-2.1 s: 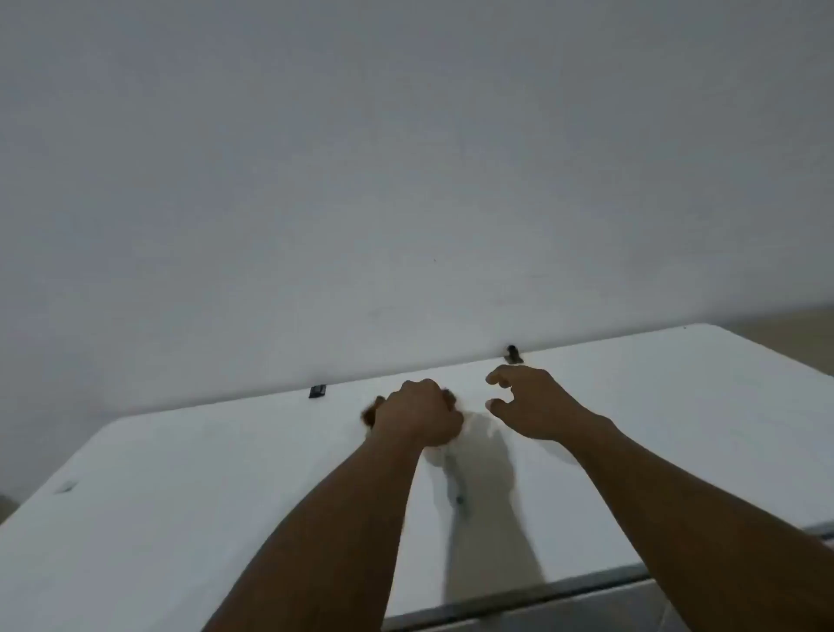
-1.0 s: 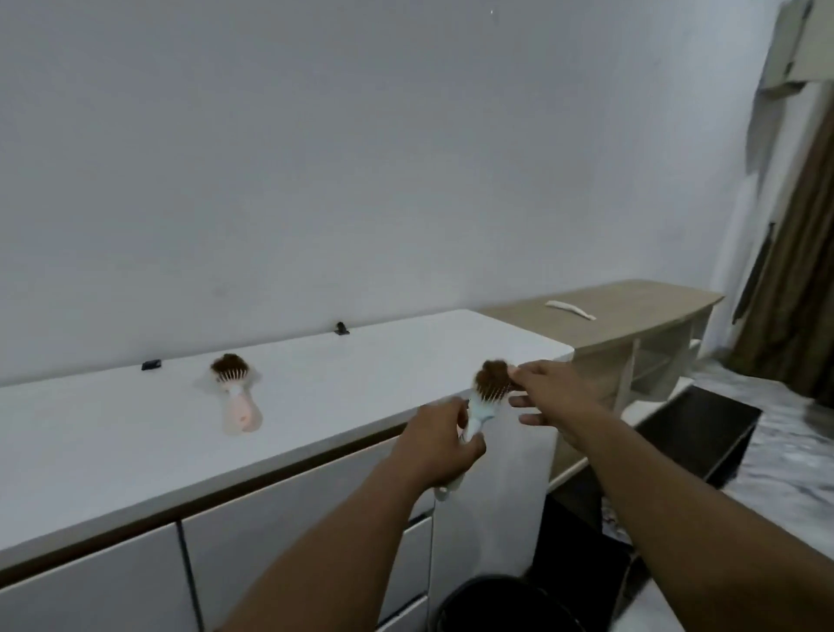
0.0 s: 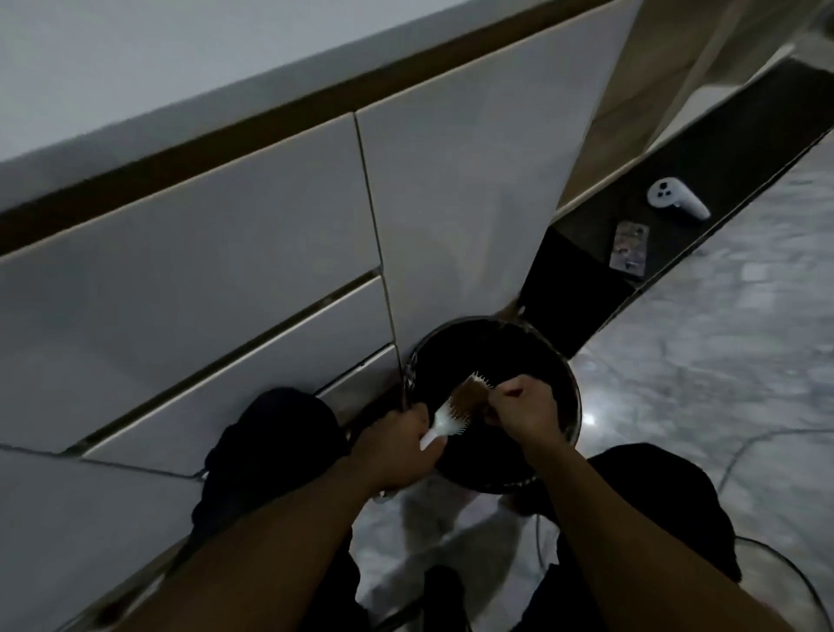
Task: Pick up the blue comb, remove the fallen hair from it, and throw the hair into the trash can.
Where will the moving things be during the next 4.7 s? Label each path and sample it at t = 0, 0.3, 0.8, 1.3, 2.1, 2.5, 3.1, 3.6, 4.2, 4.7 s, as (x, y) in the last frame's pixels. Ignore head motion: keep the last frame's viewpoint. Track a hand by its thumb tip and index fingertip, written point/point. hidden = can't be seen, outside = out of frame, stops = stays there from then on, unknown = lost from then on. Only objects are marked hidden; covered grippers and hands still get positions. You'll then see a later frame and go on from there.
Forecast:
light blue comb: (438, 429) (439, 427) (448, 415) (451, 413) (455, 408) (459, 413) (459, 410) (459, 412) (447, 403) (462, 409)
smaller brown hair clump: (469, 396) (465, 391) (474, 378) (476, 380) (482, 374) (490, 376) (489, 371) (491, 369) (469, 376) (451, 381)
left hand: (446, 434)/(421, 436) (448, 429)/(431, 441) (456, 417)/(435, 435) (460, 415)/(443, 432) (464, 408)/(449, 427) (467, 415)/(452, 429) (468, 411)/(453, 429) (467, 415)/(453, 427) (455, 405)/(440, 422) (471, 411)/(453, 411)
right hand: (491, 400)/(492, 402) (476, 383)/(487, 375) (496, 374)/(492, 389) (483, 374)/(483, 379) (497, 374)/(492, 372) (485, 370)/(487, 375) (494, 365)/(491, 370) (471, 373)/(477, 361) (498, 382)/(513, 376) (496, 347)/(480, 364)

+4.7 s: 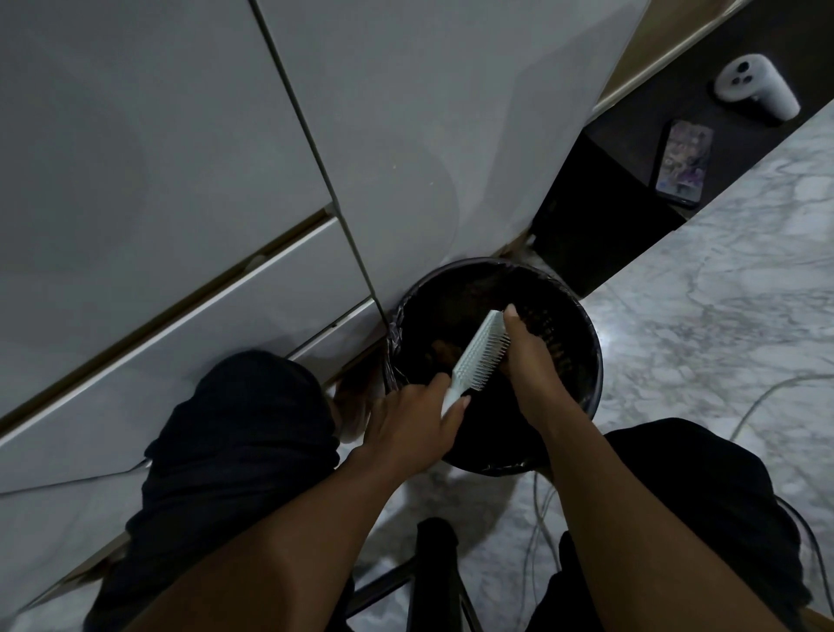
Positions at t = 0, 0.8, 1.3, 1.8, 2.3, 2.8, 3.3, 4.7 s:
light blue comb: (457, 388) (437, 375) (443, 382) (452, 388) stops
left hand: (469, 392)/(446, 389) (449, 376)/(429, 399) (454, 388)/(440, 405) (463, 390)/(447, 413) (464, 388)/(447, 413) (468, 389)/(451, 414) stops
right hand: (505, 308)/(482, 324) (478, 350)/(479, 344) (461, 349)/(458, 342) (459, 328)/(481, 336) (481, 319)/(485, 339) (504, 317)/(492, 338) (506, 322)/(498, 339) (499, 337)/(502, 360)

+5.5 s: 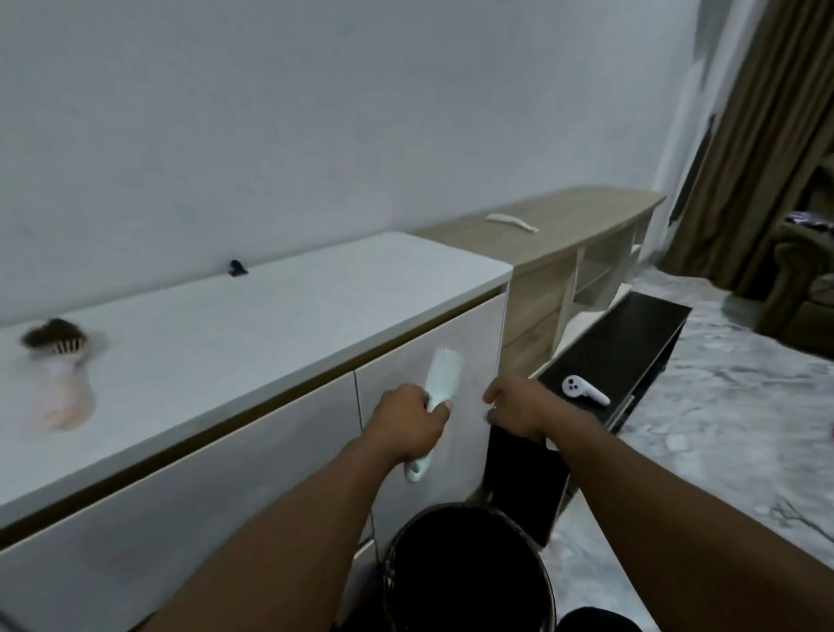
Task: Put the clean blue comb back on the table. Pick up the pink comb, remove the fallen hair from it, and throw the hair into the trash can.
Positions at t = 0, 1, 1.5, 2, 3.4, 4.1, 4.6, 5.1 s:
light blue comb: (434, 407) (285, 253) (197, 304) (178, 340) stops
pink comb: (63, 378) (63, 378) (63, 378) (63, 378) (64, 372) (301, 244) (597, 282) (520, 462)
larger brown hair clump: (53, 335) (53, 335) (53, 335) (53, 335) (59, 328) (319, 180) (628, 217) (538, 419)
left hand: (450, 399)/(430, 416) (293, 237)/(273, 259) (191, 293)/(170, 298) (176, 326)/(161, 328) (50, 380)/(37, 377) (300, 250)/(279, 247) (609, 296)/(595, 278) (527, 478)/(510, 462)
right hand: (486, 415)/(485, 401) (368, 225)/(368, 226) (269, 264)/(271, 264) (230, 299)/(227, 302) (156, 309)/(155, 314) (343, 173)/(352, 199) (633, 231)/(651, 242) (552, 441)/(551, 444)

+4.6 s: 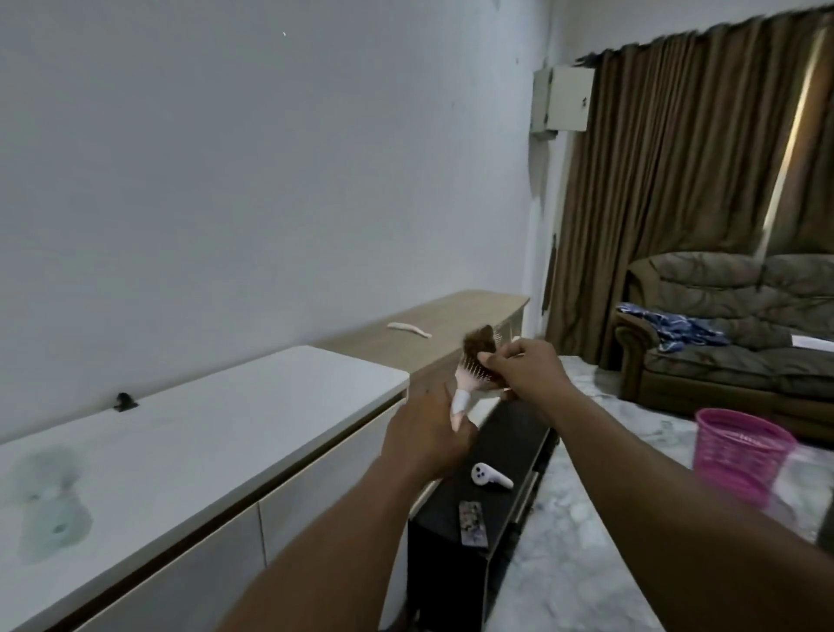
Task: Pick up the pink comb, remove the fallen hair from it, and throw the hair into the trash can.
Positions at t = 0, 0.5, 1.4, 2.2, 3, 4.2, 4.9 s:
pink comb: (461, 400) (428, 571) outside outside outside outside outside
larger brown hair clump: (478, 347) (441, 522) outside outside outside outside outside
left hand: (468, 413)/(457, 399) (434, 587)/(418, 573) outside outside outside outside outside
right hand: (480, 359)/(493, 367) (456, 542)/(454, 545) outside outside outside outside outside

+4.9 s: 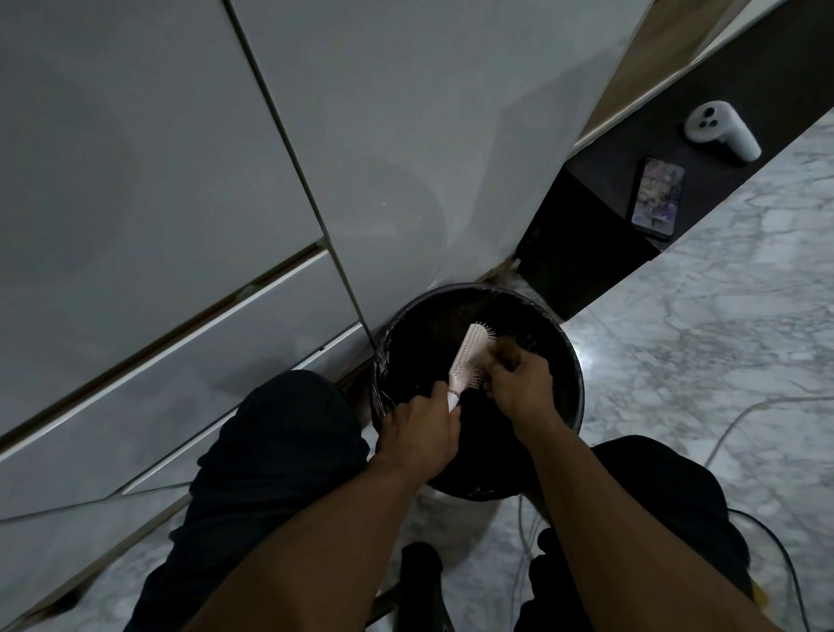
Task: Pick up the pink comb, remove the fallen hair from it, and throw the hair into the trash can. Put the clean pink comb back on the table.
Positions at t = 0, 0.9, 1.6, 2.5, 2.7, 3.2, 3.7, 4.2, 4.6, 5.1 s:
pink comb: (456, 388) (450, 381) (445, 382) (419, 378) (434, 375) (449, 376) (431, 373) (436, 383) (453, 355) (496, 145)
larger brown hair clump: (504, 352) (420, 359) hidden hidden hidden hidden hidden hidden hidden hidden
left hand: (459, 406)/(444, 392) (455, 399)/(440, 385) (449, 398)/(434, 381) (423, 390)/(407, 376) (439, 389)/(422, 375) (454, 391)/(439, 377) (440, 384)/(422, 381) (445, 389)/(426, 393) (470, 368)/(443, 368) (541, 149)/(465, 158)
right hand: (479, 355)/(481, 358) (483, 365)/(466, 344) (476, 354)/(467, 385) (501, 345)/(503, 377) (473, 380)/(482, 359) (488, 333)/(487, 376) (495, 362)/(499, 370) (494, 390)/(494, 366) (525, 334)/(524, 320) (565, 23)/(613, 47)

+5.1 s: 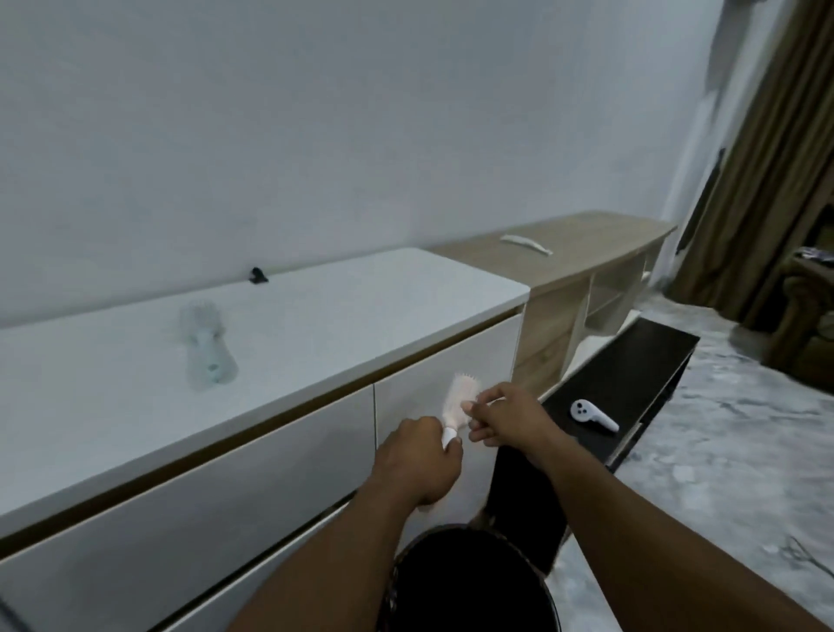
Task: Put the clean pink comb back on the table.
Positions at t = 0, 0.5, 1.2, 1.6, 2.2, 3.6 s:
pink comb: (450, 431) (442, 359) (444, 330) (451, 328) (390, 308) (73, 366)
left hand: (459, 433)/(442, 435) (450, 359)/(432, 368) (449, 326)/(429, 345) (456, 326)/(435, 340) (391, 307)/(373, 321) (78, 360)/(64, 364)
right hand: (462, 404)/(477, 406) (474, 325)/(469, 337) (467, 294)/(475, 306) (470, 294)/(477, 315) (471, 304)/(464, 296) (178, 344)/(184, 328)

